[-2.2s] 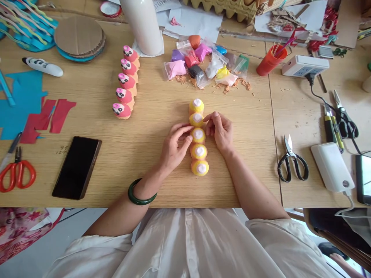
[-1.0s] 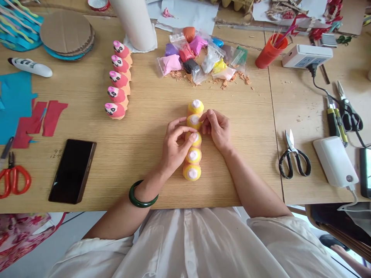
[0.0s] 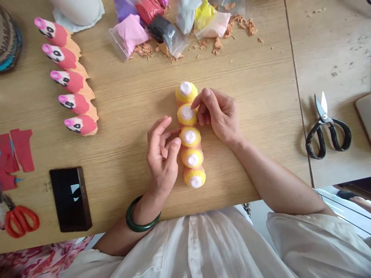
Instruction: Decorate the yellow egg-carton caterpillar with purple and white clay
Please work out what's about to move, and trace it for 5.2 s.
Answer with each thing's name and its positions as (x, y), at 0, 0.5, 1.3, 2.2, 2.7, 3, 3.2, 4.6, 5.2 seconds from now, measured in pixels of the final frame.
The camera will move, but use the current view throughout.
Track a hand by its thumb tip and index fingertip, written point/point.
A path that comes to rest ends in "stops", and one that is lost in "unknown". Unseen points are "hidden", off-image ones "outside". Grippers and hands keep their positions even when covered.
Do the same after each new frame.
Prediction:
left hand: (176, 138)/(172, 119) (169, 126)/(167, 120) (147, 152)/(153, 147) (127, 184)/(124, 170) (128, 183)/(124, 171) (130, 183)/(125, 170) (130, 183)/(124, 170) (195, 120)/(191, 102) (199, 120)/(197, 102)
right hand: (204, 81)/(194, 113) (198, 81)/(191, 108) (239, 67)/(206, 102) (243, 77)/(211, 103) (240, 79)/(210, 104) (242, 79)/(209, 104) (247, 76)/(213, 100) (244, 9)/(223, 68) outside/(198, 48)

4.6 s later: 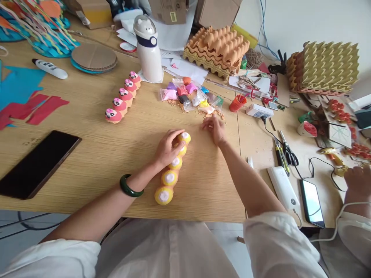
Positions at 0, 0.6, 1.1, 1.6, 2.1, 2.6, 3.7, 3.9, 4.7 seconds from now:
yellow egg-carton caterpillar: (175, 163) (175, 163) (175, 163) (175, 163) (175, 166) (180, 174) (180, 174) (184, 167) (180, 160)
left hand: (183, 142)/(184, 132) (185, 143)/(188, 134) (184, 144)/(187, 135) (183, 144)/(186, 135) (190, 148)/(185, 131) (183, 136)/(191, 137) (188, 141)/(192, 132) unknown
right hand: (215, 110)/(205, 125) (211, 98)/(197, 113) (208, 104)/(199, 121) (211, 121)/(206, 128) (197, 140)/(193, 139) (191, 147)/(189, 150) (191, 146)/(188, 149) (199, 141)/(197, 146) (195, 142)/(191, 143)

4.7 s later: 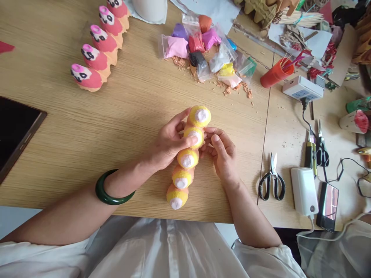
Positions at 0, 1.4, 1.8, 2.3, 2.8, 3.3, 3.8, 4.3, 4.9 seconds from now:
yellow egg-carton caterpillar: (188, 158) (191, 158) (202, 152) (203, 148) (197, 140) (197, 142) (199, 141) (196, 142) (196, 138)
left hand: (199, 136)/(198, 112) (198, 137)/(202, 120) (199, 133)/(204, 118) (208, 150)/(213, 128) (201, 139)/(204, 117) (201, 138)/(204, 126) (204, 138)/(206, 128) (204, 141)/(205, 125) (196, 136)/(201, 118)
right hand: (213, 134)/(205, 132) (199, 145)/(201, 129) (213, 137)/(214, 124) (217, 136)/(221, 122) (208, 137)/(208, 129) (200, 144)/(203, 131) (205, 139)/(204, 130) (203, 140)/(203, 130) (202, 140)/(205, 124)

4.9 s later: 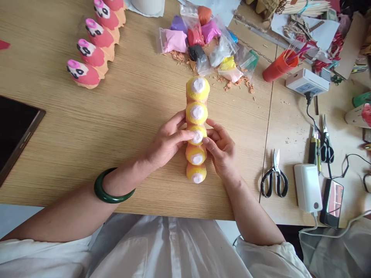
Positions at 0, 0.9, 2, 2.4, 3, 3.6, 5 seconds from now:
yellow egg-carton caterpillar: (197, 135) (204, 128) (214, 122) (227, 117) (225, 116) (218, 121) (195, 136)
right hand: (202, 137)/(205, 120) (209, 135)/(210, 133) (216, 131)/(220, 128) (229, 125)/(230, 125) (226, 124)/(227, 124) (221, 128)/(221, 127) (207, 137)/(202, 141)

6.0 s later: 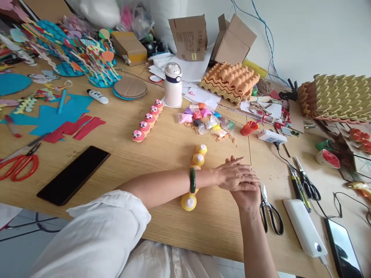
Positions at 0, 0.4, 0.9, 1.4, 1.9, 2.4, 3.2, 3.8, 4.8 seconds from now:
bag of magenta-purple clay: (205, 112) (205, 112) (205, 112) (205, 112) (205, 112) (205, 112) (205, 112) (205, 112) (210, 99)
left hand: (247, 186)/(252, 179) (220, 148)/(230, 143) (190, 121)/(194, 111) (191, 119)/(194, 108) (190, 113)/(190, 101) (192, 111)/(191, 101) (192, 104)/(197, 99) (201, 108)/(197, 105) (210, 105)/(208, 99)
right hand: (246, 164)/(232, 160) (239, 166)/(238, 163) (224, 166)/(222, 164) (223, 165)/(221, 164) (223, 166)/(220, 165) stops

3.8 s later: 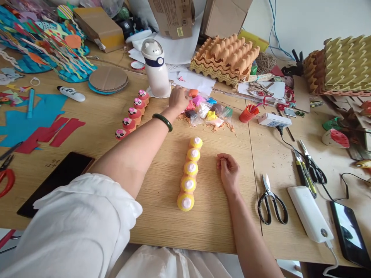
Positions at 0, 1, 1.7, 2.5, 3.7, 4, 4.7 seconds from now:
bag of magenta-purple clay: (198, 100) (201, 82) (198, 165) (192, 157) (201, 170) (201, 168) (183, 113)
left hand: (194, 95)/(188, 92) (202, 90)/(200, 83) (195, 168)/(197, 163) (201, 162)/(197, 155) (205, 175)/(208, 167) (206, 174)/(207, 164) (189, 116)/(185, 109)
right hand: (221, 159)/(217, 158) (221, 158)/(217, 159) (208, 165)/(205, 165) (208, 168)/(206, 164) (209, 168)/(212, 169) (210, 168)/(210, 168) (209, 161)/(206, 164)

